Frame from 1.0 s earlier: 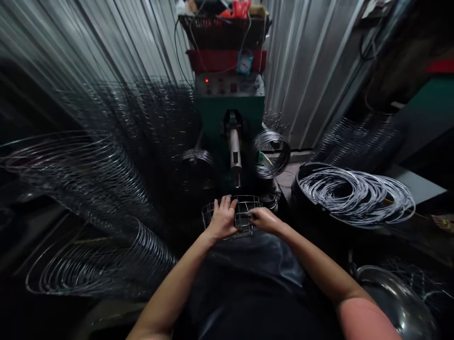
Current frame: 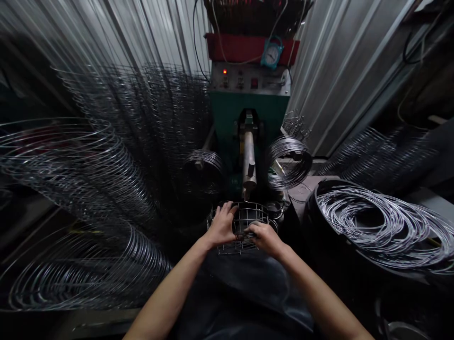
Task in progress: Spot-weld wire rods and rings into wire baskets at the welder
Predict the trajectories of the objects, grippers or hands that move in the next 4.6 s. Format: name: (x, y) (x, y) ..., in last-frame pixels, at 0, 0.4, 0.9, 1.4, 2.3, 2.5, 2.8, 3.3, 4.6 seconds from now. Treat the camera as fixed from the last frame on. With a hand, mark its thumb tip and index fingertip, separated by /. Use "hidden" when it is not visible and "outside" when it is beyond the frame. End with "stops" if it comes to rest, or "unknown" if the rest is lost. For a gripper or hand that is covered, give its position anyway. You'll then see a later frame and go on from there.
round wire basket: (238, 228) (239, 223) (239, 217) (239, 206) (237, 207) (237, 207) (234, 221) (241, 234) (245, 228)
short metal rod: hidden hidden hidden hidden (288, 242) (284, 262) (268, 251) (248, 238) (286, 272)
left hand: (239, 237)/(238, 207) (240, 227)/(239, 200) (241, 216)/(237, 192) (241, 209)/(238, 185) unknown
right hand: (250, 237)/(243, 233) (249, 225)/(243, 223) (249, 215)/(245, 210) (255, 202)/(253, 202) (287, 245)/(285, 242) (283, 260)/(280, 258) (267, 258)/(263, 252) (245, 240)/(242, 236) (293, 276)/(290, 277)

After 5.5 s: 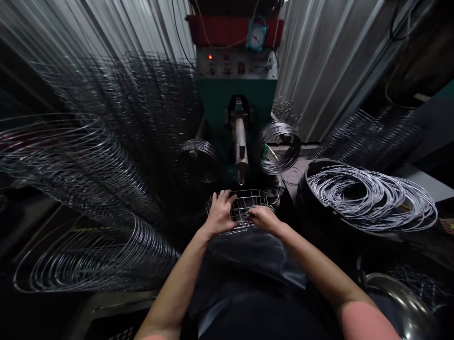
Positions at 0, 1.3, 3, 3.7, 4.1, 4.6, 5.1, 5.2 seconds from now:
round wire basket: (241, 211) (241, 201) hidden (241, 209) (241, 203) (242, 198) (240, 187) (239, 184)
short metal rod: (249, 213) (245, 201) (262, 222) (245, 212) (244, 206) (245, 197) (266, 212) (270, 222)
left hand: (234, 221)/(236, 196) (237, 206)/(235, 182) unknown
right hand: (246, 217)/(244, 217) (247, 202)/(242, 201) (262, 224)/(256, 224) (248, 217)/(240, 212) (247, 209)/(241, 208) (246, 200)/(241, 198) (267, 210)/(263, 209) (270, 222)/(268, 219)

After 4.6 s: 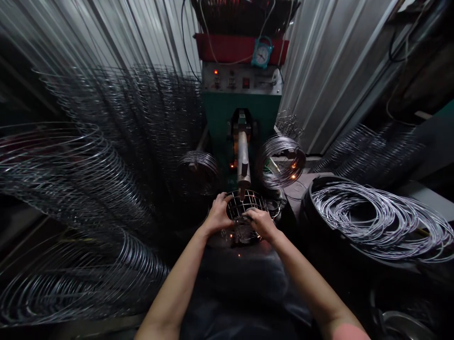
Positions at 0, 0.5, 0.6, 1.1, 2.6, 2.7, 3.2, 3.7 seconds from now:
round wire basket: (241, 216) (240, 204) (239, 201) (235, 205) (237, 225) (238, 224) (238, 220) (236, 210)
short metal rod: (245, 216) (268, 234) (272, 245) (285, 242) (243, 228) (243, 226) (243, 217) hidden
left hand: (236, 223)/(233, 197) (234, 213)/(228, 190) (234, 210)/(227, 188) (228, 221)/(210, 196) (234, 233)/(231, 205) (235, 231)/(231, 204) (234, 222)/(232, 198) (236, 215)/(230, 192)
right hand: (246, 219)/(240, 217) (269, 232)/(264, 229) (271, 245)/(269, 240) (284, 242)/(281, 237) (245, 233)/(237, 229) (246, 231)/(238, 226) (244, 220)/(238, 218) unknown

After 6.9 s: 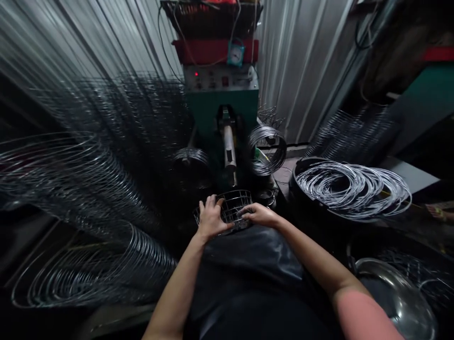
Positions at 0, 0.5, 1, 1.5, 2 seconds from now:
short metal rod: (242, 212) (239, 212) (238, 214) (235, 211) (236, 203)
left hand: (232, 224)/(225, 200) (233, 225)/(228, 199) (233, 222)/(228, 198) (230, 215)/(226, 192) (231, 209)/(226, 188)
right hand: (242, 217)/(236, 217) (238, 215)/(234, 216) (238, 222)/(233, 216) (237, 213)/(233, 212) (237, 206)/(234, 206)

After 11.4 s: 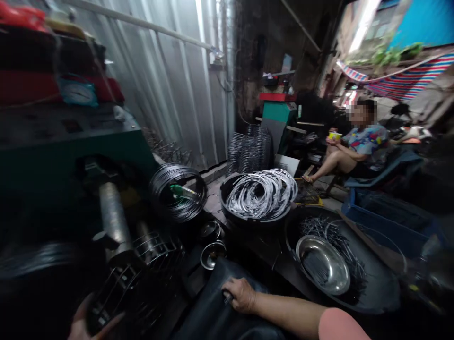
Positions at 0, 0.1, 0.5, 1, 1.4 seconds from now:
round wire basket: hidden (142, 278) (141, 273) (134, 334) (152, 311)
short metal rod: (226, 296) (227, 293) (228, 283) (176, 325) (166, 301)
right hand: (227, 296)/(224, 291) (229, 297)/(224, 293) (231, 290)/(225, 286) (175, 338)/outside (165, 308)/(155, 317)

